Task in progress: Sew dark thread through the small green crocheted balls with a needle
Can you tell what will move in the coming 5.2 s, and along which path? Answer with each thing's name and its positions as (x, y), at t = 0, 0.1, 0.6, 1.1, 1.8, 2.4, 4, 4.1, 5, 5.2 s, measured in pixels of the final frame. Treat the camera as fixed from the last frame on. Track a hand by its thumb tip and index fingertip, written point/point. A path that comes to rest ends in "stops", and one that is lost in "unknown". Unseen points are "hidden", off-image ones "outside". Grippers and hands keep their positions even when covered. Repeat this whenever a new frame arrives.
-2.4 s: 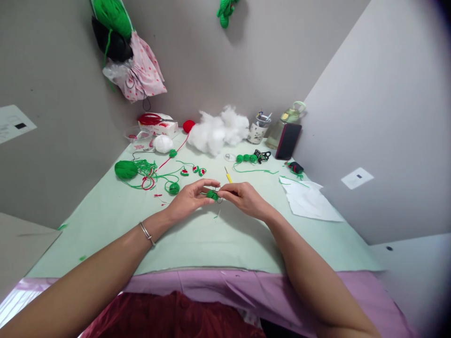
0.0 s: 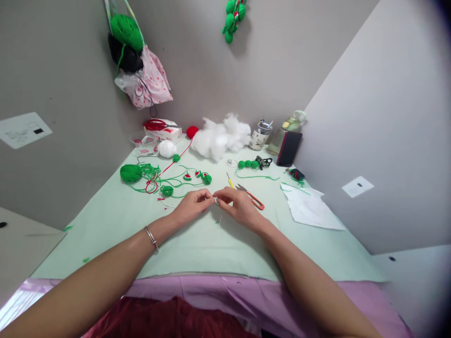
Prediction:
short green yarn scrap: hidden hidden (219, 196) (219, 191) (216, 186) (217, 200) (283, 173) (284, 173) (289, 169) hidden
left hand: (216, 200)/(212, 206) (216, 200)/(212, 204) (218, 199)/(221, 199) (216, 193)/(213, 200) (204, 181)/(203, 183) (217, 197)/(214, 200) (211, 190)/(208, 191) (211, 190)/(208, 192) (216, 199)/(214, 201) (209, 188)/(208, 190)
right hand: (219, 201)/(213, 201) (218, 201)/(213, 204) (221, 192)/(223, 195) (230, 181)/(227, 188) (239, 175)/(236, 180) (222, 188)/(218, 194) (281, 164)/(280, 171) unknown

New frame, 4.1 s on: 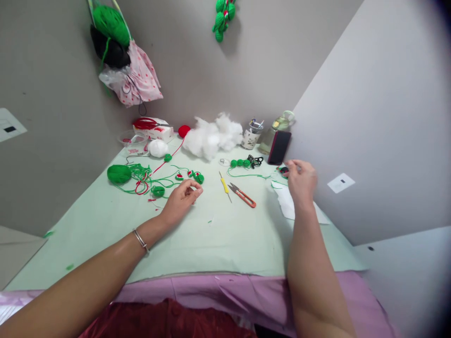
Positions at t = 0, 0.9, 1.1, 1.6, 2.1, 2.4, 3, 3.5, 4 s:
black thread spool: (284, 171) (284, 171) (284, 171) (295, 159) (206, 166) (198, 181) (196, 178) (194, 177) (201, 182)
left hand: (203, 190)/(201, 192) (208, 199)/(206, 201) (201, 188)/(200, 190) (193, 179)/(192, 181) (201, 182)/(203, 183) (203, 185)/(200, 182) (199, 181)/(197, 180) (194, 177)/(199, 181) (202, 182)/(204, 183)

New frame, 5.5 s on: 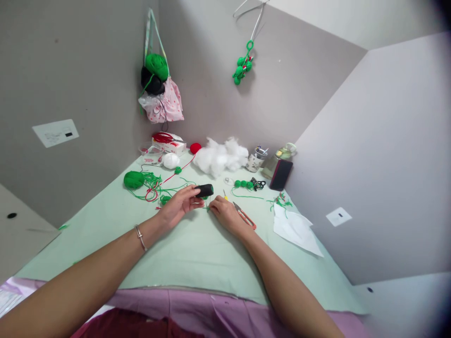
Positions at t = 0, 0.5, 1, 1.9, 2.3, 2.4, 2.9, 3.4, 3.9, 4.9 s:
black thread spool: (204, 191) (206, 195) (211, 202) (213, 206) (216, 199) (217, 199) (222, 194) (216, 195) (214, 198) (214, 217)
orange thread snips: (246, 218) (246, 218) (242, 198) (253, 200) stops
left hand: (201, 191)/(200, 190) (205, 195)/(203, 194) (210, 203)/(211, 203) (213, 206)/(211, 203) (217, 215)/(217, 215) (218, 216)/(215, 217) (205, 194)/(208, 194) (206, 192)/(209, 210) (206, 196)/(205, 205) (211, 204)/(208, 211)
right hand: (213, 209)/(210, 212) (265, 188)/(265, 183) (245, 204)/(243, 201) (215, 208)/(212, 205) (217, 206)/(218, 196) (219, 204)/(219, 195) (225, 200)/(225, 190) (217, 206)/(211, 196) (253, 186)/(249, 192) (304, 198)/(305, 201)

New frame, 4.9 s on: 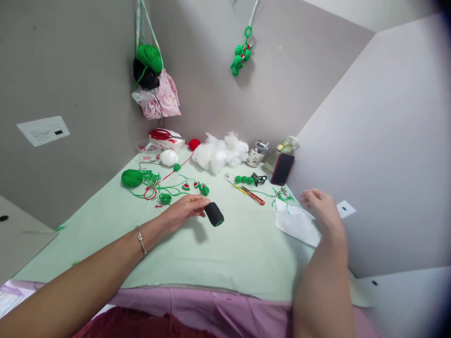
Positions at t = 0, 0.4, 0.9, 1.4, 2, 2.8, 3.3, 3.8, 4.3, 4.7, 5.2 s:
black thread spool: (214, 214) (215, 208) (195, 183) (207, 193) (186, 177) (187, 177) (197, 185) (206, 192) (175, 167) (209, 196) (164, 162)
long loose dark thread: hidden hidden hidden hidden (238, 219) (230, 222) (227, 225) (228, 222) (227, 216) stops
left hand: (211, 200)/(209, 208) (209, 197)/(208, 203) (188, 176)/(184, 183) (200, 185)/(198, 193) (179, 171)/(174, 179) (179, 170)/(176, 176) (189, 178)/(187, 183) (199, 185)/(198, 190) (167, 163)/(163, 168) (202, 187)/(201, 193) (158, 161)/(154, 165)
right hand: (306, 191)/(307, 195) (264, 186)/(260, 175) (245, 198)/(244, 206) (225, 205)/(222, 187) (249, 201)/(249, 206) (238, 211)/(235, 205) (225, 213)/(222, 218) (225, 210)/(220, 190) (235, 224)/(232, 229) (221, 215)/(213, 193) (242, 225)/(234, 224)

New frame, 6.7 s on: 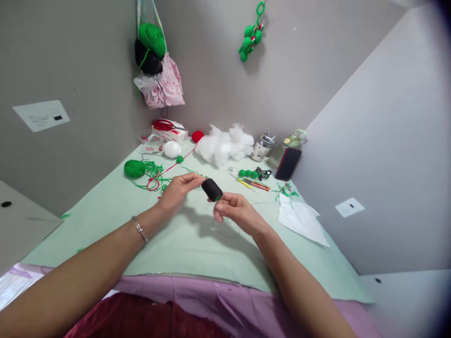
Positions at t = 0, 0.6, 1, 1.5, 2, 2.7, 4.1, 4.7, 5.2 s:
black thread spool: (212, 190) (193, 166) (204, 179) (184, 160) (204, 181) (191, 162) (204, 180) stops
orange thread snips: (258, 185) (258, 185) (258, 185) (258, 185) (258, 185) (251, 182) (237, 192) (255, 199) (235, 196)
green crocheted ball with yarn tail: (242, 173) (242, 173) (242, 173) (242, 173) (242, 173) (242, 173) (224, 206) (228, 197) (228, 197)
left hand: (205, 178)/(205, 183) (181, 158)/(180, 162) (194, 168)/(194, 173) (174, 155)/(172, 158) (197, 173)/(196, 178) (179, 157)/(178, 159) (198, 172)/(195, 177) stops
right hand: (217, 206)/(210, 200) (236, 203)/(234, 192) (228, 203)/(220, 204) (242, 202)/(241, 196) (229, 199)/(222, 202) (254, 188)/(250, 184) (240, 190)/(241, 194) (257, 196)/(261, 209) (238, 197)/(236, 203)

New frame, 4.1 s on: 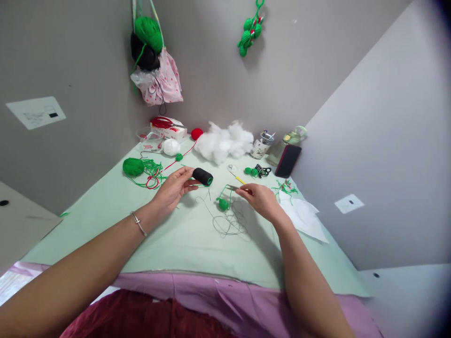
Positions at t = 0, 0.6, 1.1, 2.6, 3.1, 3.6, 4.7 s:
black thread spool: (202, 177) (204, 178) (203, 178) (271, 179) (278, 180) (286, 180) (286, 180)
orange thread snips: (237, 190) (255, 196) (234, 194) hidden (255, 188) stops
green crocheted ball with yarn tail: (223, 204) (227, 194) (227, 194) (227, 194) (227, 194) (227, 194) hidden
left hand: (198, 169)/(195, 175) (197, 170)/(195, 174) (198, 171)/(195, 176) (211, 198)/(210, 200) (212, 220)/(210, 225) (214, 195)/(212, 196) (218, 193)/(217, 188)
right hand: (240, 188)/(241, 191) (257, 193)/(261, 206) (237, 194)/(236, 200) (269, 180)/(272, 182) (278, 179)/(277, 177) unknown

